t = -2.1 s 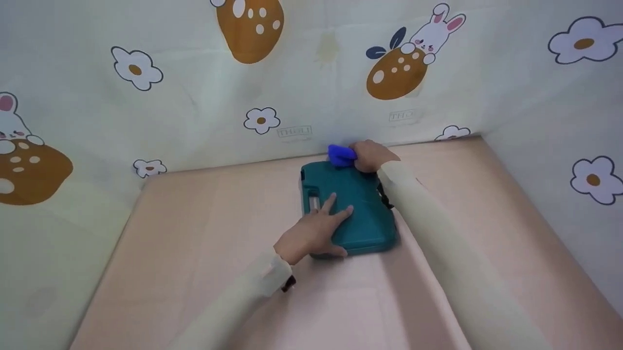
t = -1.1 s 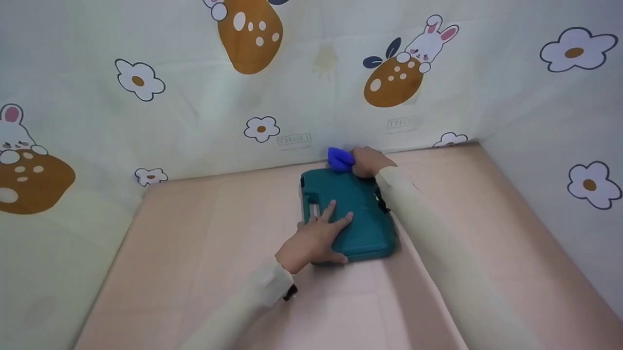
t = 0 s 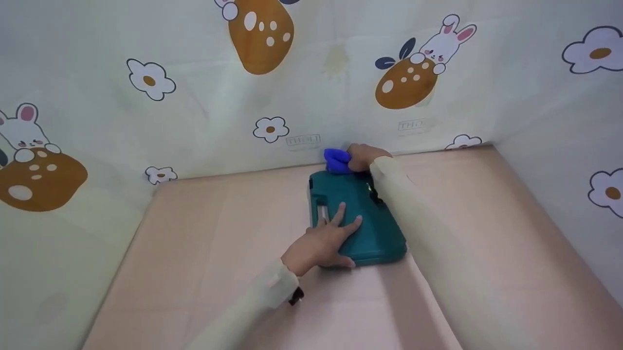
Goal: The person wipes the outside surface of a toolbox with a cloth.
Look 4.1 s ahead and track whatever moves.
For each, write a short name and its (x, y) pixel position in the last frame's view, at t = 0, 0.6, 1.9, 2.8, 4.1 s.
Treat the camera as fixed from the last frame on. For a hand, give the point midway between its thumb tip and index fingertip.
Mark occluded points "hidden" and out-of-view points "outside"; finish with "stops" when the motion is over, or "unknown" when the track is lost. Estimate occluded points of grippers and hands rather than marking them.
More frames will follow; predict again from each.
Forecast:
blue cloth with black trim: (339, 161) (311, 167) (303, 172) (340, 158) (369, 157)
right hand: (346, 169) (319, 173) (312, 177) (348, 167) (376, 167)

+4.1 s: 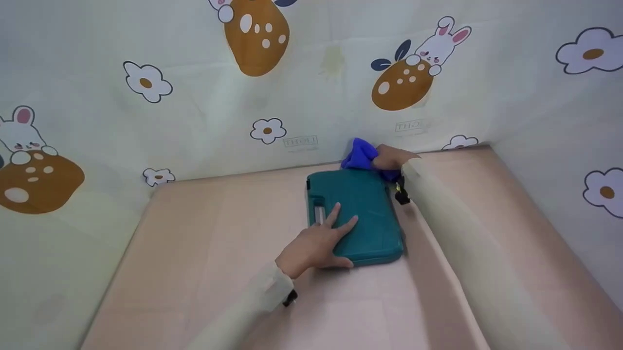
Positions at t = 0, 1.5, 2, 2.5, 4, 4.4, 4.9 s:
blue cloth with black trim: (366, 158) (387, 179) (393, 189) (397, 203) (403, 218) (401, 211) (398, 197)
right hand: (373, 168) (385, 189) (388, 202) (393, 218) (399, 241) (399, 231) (394, 212)

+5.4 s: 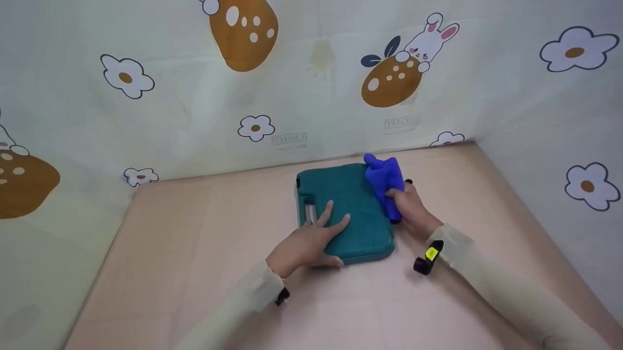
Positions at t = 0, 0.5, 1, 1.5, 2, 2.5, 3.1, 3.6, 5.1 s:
blue cloth with black trim: (386, 182) (388, 198) (384, 199) (381, 196) (375, 210) (362, 252) (337, 271) (321, 279) (319, 279)
left hand: (344, 242) (344, 242) (344, 241) (344, 240) (342, 242) (330, 235) (325, 230) (327, 227) (330, 233)
right hand: (384, 194) (385, 214) (379, 205) (377, 204) (377, 224) (366, 266) (333, 283) (313, 288) (311, 289)

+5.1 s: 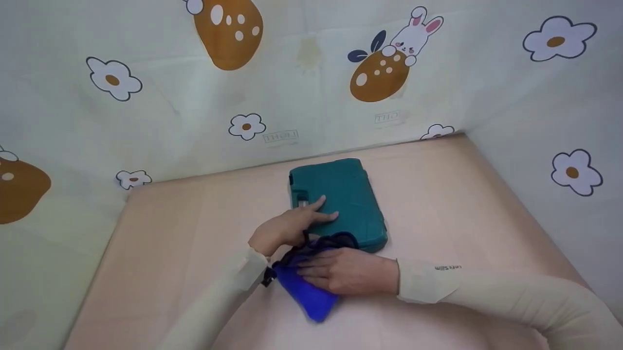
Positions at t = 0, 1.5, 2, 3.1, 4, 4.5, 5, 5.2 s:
blue cloth with black trim: (314, 274) (346, 268) (362, 264) (384, 259) (371, 261) (346, 266) (334, 270) (331, 271)
right hand: (307, 284) (341, 279) (357, 276) (380, 271) (363, 274) (340, 278) (328, 279) (325, 280)

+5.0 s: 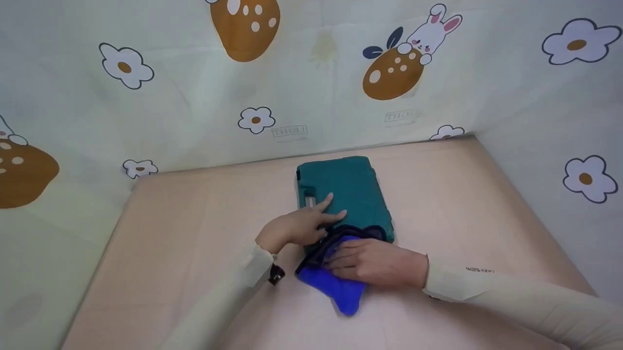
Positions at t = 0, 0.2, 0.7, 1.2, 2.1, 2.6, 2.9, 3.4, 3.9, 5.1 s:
blue cloth with black trim: (340, 267) (337, 268) (332, 269) (327, 271) (326, 272) (326, 272) (328, 272) (336, 265) (351, 240) (408, 180)
left hand: (334, 224) (332, 224) (331, 224) (336, 223) (336, 223) (336, 223) (335, 223) (334, 223) (334, 225) (319, 214)
right hand: (333, 276) (331, 277) (326, 279) (319, 280) (320, 282) (323, 282) (327, 284) (341, 274) (359, 233) (415, 181)

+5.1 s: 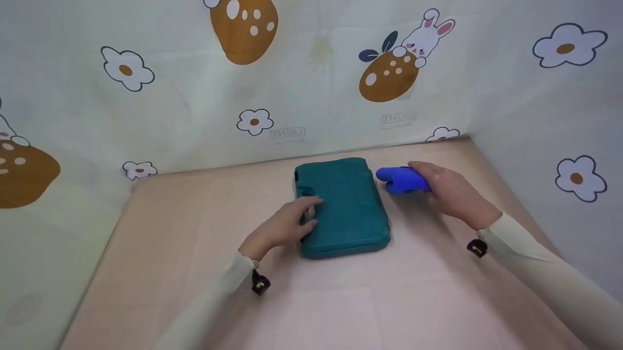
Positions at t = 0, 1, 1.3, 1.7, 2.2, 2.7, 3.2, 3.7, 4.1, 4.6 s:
teal plastic toolbox: (343, 208) (343, 208) (343, 208) (334, 204) (308, 201) (317, 200) (343, 201) (341, 212) (324, 217) (325, 218)
left hand: (316, 214) (297, 213) (298, 216) (295, 203) (294, 184) (316, 175) (358, 179) (373, 200) (366, 206) (365, 205)

